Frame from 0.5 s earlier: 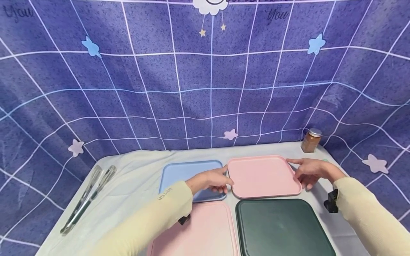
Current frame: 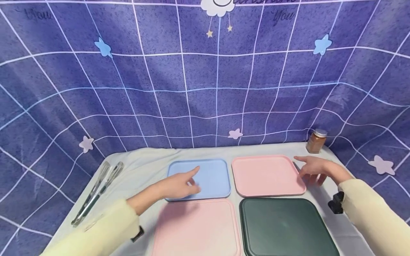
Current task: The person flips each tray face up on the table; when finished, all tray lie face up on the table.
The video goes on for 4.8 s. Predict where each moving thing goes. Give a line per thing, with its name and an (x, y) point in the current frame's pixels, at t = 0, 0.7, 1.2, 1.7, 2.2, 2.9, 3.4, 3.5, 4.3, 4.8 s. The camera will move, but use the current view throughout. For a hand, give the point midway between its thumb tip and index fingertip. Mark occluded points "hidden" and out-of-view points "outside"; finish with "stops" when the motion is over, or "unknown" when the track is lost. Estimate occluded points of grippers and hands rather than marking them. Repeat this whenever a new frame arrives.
large pink tray: (197, 230) (197, 230) (198, 229) (197, 229) (192, 226) (188, 218) (189, 215) (189, 215) (199, 222) (202, 223)
left hand: (196, 177) (148, 226) (153, 234) (149, 233) (146, 220) (149, 203) (154, 197) (156, 196) (171, 193) (180, 193)
right hand: (291, 168) (231, 217) (229, 220) (228, 221) (228, 225) (220, 226) (219, 225) (218, 216) (173, 185) (180, 187)

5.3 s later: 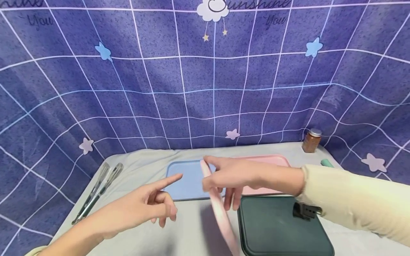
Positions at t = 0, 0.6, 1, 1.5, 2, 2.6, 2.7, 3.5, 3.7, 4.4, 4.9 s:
large pink tray: (220, 210) (225, 208) (217, 214) (201, 220) (191, 227) (193, 227) stops
left hand: (176, 191) (169, 212) (169, 220) (155, 216) (147, 218) (149, 221) stops
right hand: (200, 173) (252, 171) (248, 185) (237, 200) (229, 219) (228, 219) (227, 218) (227, 218) (227, 219) (226, 217) (227, 213)

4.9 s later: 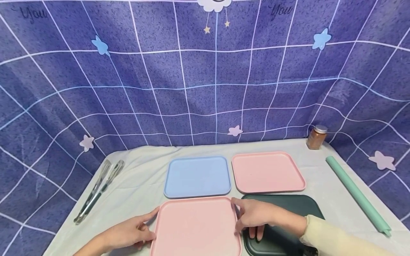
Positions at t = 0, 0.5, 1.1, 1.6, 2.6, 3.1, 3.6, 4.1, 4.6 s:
dark green tray: (286, 225) (286, 225) (286, 225) (285, 224) (282, 220) (279, 217) (281, 219) (284, 222) (290, 222)
left hand: (152, 219) (192, 198) (238, 222) (239, 228) (241, 217) (240, 204) (247, 201) (250, 198) (259, 204)
right hand: (229, 212) (277, 201) (318, 220) (320, 221) (316, 222) (309, 219) (251, 183) (239, 188) (252, 186)

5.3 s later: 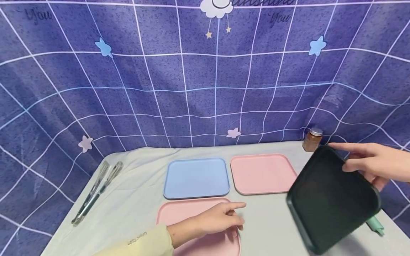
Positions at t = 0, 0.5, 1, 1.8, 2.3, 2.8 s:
dark green tray: (301, 211) (309, 206) (300, 207) (288, 222) (287, 224) hidden
left hand: (242, 212) (247, 206) (240, 200) (239, 208) (238, 213) unknown

